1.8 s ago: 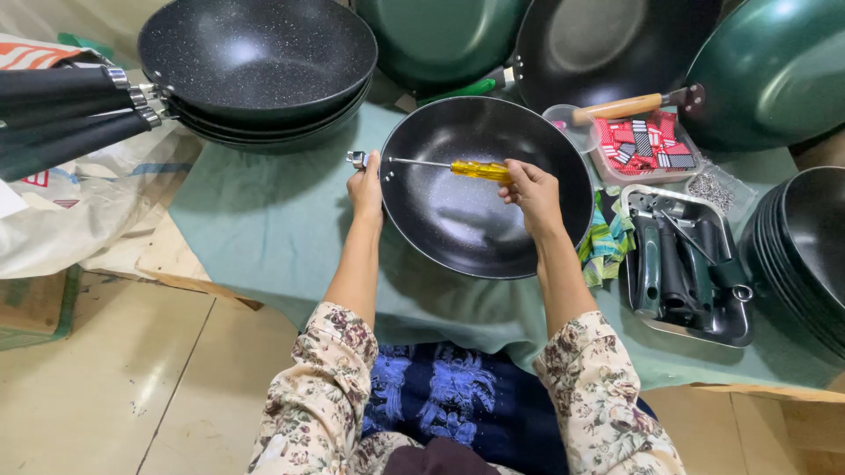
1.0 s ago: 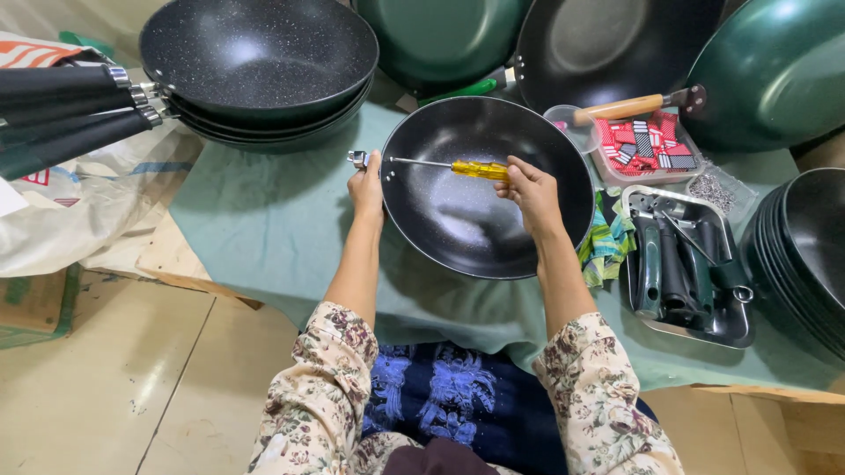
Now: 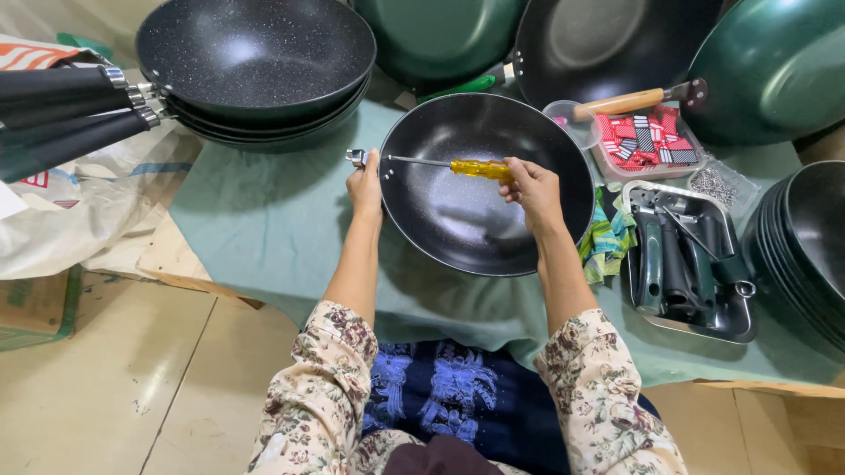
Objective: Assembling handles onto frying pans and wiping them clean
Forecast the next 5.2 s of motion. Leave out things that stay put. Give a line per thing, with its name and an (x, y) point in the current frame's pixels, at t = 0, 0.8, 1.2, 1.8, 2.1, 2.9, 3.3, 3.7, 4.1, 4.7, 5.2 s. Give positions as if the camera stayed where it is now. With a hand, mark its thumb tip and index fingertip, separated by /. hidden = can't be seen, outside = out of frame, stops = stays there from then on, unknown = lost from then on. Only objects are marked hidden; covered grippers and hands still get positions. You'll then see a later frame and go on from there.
left hand: (380, 150)/(384, 165) (383, 150)/(389, 163) (388, 175)/(392, 166) (395, 179)/(395, 176) (394, 178)/(395, 176) (384, 171)/(394, 173) stops

